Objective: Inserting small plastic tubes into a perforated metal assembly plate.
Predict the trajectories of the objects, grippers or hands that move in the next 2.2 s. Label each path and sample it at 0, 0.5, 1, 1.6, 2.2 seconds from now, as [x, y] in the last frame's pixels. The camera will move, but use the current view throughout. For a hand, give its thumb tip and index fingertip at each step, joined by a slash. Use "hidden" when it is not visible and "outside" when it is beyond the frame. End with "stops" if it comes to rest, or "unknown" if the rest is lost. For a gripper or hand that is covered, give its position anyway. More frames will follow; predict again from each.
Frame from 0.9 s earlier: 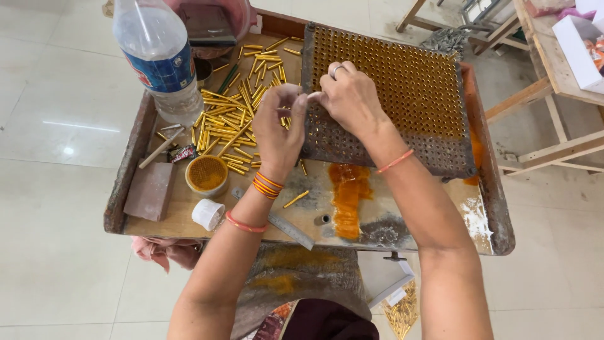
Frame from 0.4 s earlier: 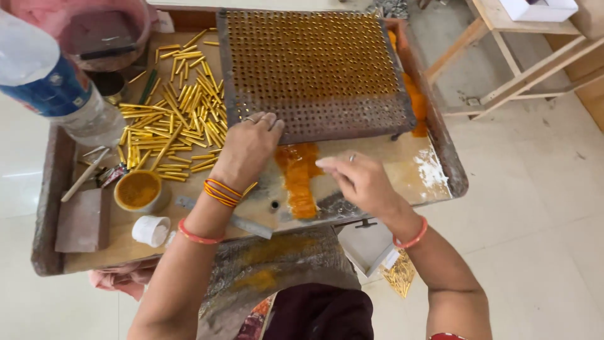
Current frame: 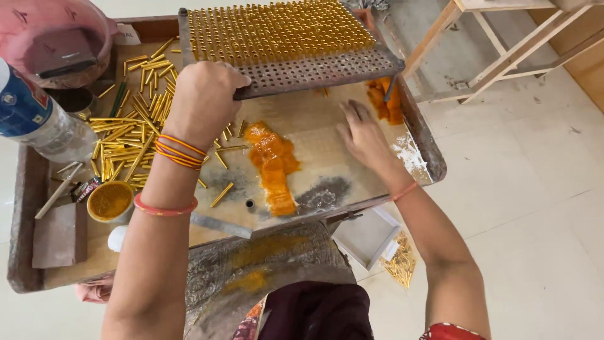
perforated metal assembly plate: [285, 48] [281, 56] [268, 74] [254, 74] [254, 74]
small gold plastic tube: [326, 92] hidden hidden hidden [210, 118]
left hand: [233, 97]/[242, 89] [232, 111]/[242, 104] [235, 141]/[242, 132] [245, 154]/[233, 129] [201, 113]/[201, 97]
right hand: [341, 125]/[343, 104] [308, 112]/[304, 100] [325, 159]/[316, 151] [312, 160]/[310, 153] [182, 101]/[165, 89]

